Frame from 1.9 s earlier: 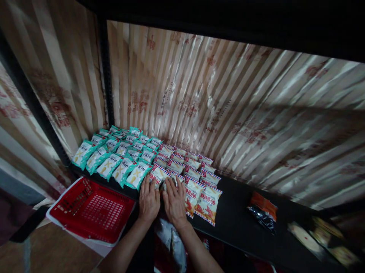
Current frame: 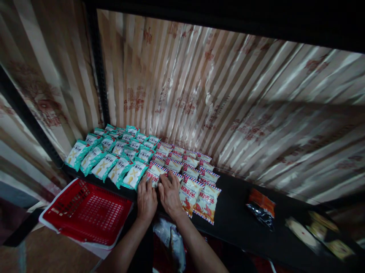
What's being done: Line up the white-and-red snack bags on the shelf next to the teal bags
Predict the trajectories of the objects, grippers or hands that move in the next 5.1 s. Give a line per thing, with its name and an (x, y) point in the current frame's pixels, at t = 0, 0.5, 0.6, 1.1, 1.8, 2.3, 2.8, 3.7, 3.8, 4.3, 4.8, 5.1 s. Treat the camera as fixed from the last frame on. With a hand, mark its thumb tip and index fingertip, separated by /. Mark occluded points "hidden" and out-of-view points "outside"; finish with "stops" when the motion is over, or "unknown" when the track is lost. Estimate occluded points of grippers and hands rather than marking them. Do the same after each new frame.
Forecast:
left hand: (153, 188)/(153, 178) (152, 188)/(153, 179) (152, 188)/(153, 178) (145, 185)/(143, 175) (136, 176)/(131, 165) (169, 200)/(172, 185) (188, 212)/(193, 199) (199, 216)/(208, 207) (200, 216)/(209, 206) (205, 217)/(207, 205) stops
right hand: (162, 184)/(160, 176) (164, 189)/(163, 177) (164, 190)/(164, 178) (158, 190)/(157, 178) (158, 191)/(157, 179) (200, 204)/(207, 192) (210, 204)/(215, 193) (223, 193)/(221, 184) (223, 192)/(220, 183) (229, 184)/(219, 175) (227, 176)/(217, 172) (229, 173)/(220, 169)

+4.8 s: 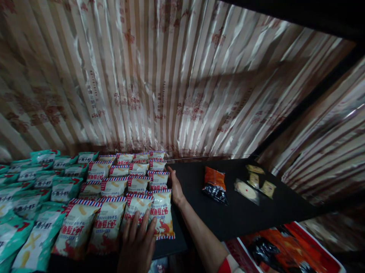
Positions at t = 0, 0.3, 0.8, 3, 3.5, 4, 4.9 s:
left hand: (155, 236)/(156, 221) (157, 237)/(157, 221) (157, 238)/(156, 221) outside outside outside outside
right hand: (175, 170)/(169, 167) (177, 165)/(172, 161) (177, 165)/(171, 163) outside outside outside outside

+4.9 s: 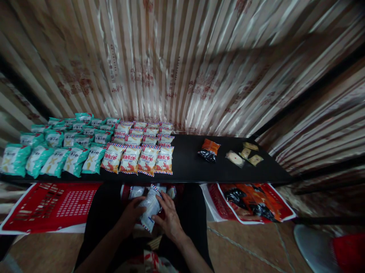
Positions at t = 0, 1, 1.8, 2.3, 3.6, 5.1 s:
white-and-red snack bag: (149, 208) (154, 211) (156, 205) (159, 196) (167, 190) (163, 198)
left hand: (147, 207)/(145, 199) (145, 203)/(148, 202) (142, 193)/(150, 200) (143, 180)/(153, 194) (165, 193)/(165, 186) (163, 197)/(164, 195)
right hand: (155, 217)/(157, 197) (159, 226)/(158, 199) (162, 212)/(160, 199) (167, 204)/(162, 198) (173, 196)/(166, 192) (167, 205)/(179, 181)

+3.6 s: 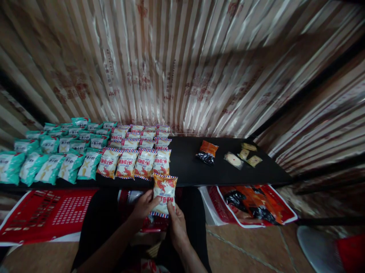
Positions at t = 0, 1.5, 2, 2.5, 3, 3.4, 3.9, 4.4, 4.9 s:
white-and-red snack bag: (163, 195) (160, 203) (162, 203) (169, 197) (176, 193) (175, 193) (174, 193) (175, 194) (184, 185)
left hand: (161, 198)/(162, 191) (159, 202)/(160, 201) (159, 201)/(162, 196) (159, 195)/(161, 187) (170, 209)/(170, 188) (173, 201)/(169, 186) (171, 194)/(170, 185) (172, 190)/(173, 186) (181, 186)/(178, 178)
right hand: (169, 201)/(163, 197) (164, 211)/(175, 185) (166, 210)/(178, 187) (172, 202)/(188, 192) (180, 198)/(186, 195) (178, 199)/(180, 196) unknown

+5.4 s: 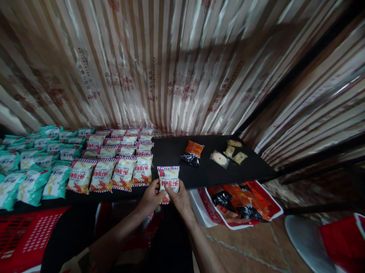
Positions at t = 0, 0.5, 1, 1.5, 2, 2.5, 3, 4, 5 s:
white-and-red snack bag: (169, 183) (168, 179) (170, 171) (170, 163) (168, 151) (165, 144) (164, 140) (160, 136) (160, 136)
left hand: (166, 192)/(163, 180) (164, 183)/(164, 174) (167, 177)/(164, 168) (165, 171)/(163, 161) (166, 159)/(164, 154) (165, 151)/(163, 148) (165, 146)/(164, 145) (163, 143)/(162, 142) (164, 145)/(166, 144)
right hand: (168, 185)/(172, 179) (173, 182)/(170, 177) (173, 175)/(173, 170) (173, 167)/(172, 164) (172, 154)/(172, 152) (170, 147)/(172, 143) (169, 142)/(170, 139) (165, 138)/(165, 133) (165, 141)/(167, 137)

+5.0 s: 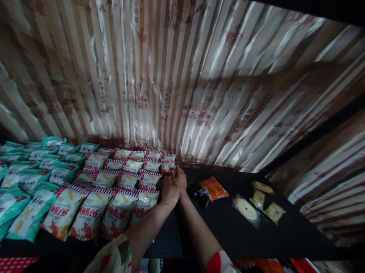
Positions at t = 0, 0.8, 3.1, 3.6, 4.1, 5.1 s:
white-and-red snack bag: hidden hidden hidden (107, 268) (113, 269) outside
left hand: (173, 179)/(175, 177) outside/(164, 251) unknown
right hand: (174, 172)/(176, 166) (159, 253)/(159, 234) unknown

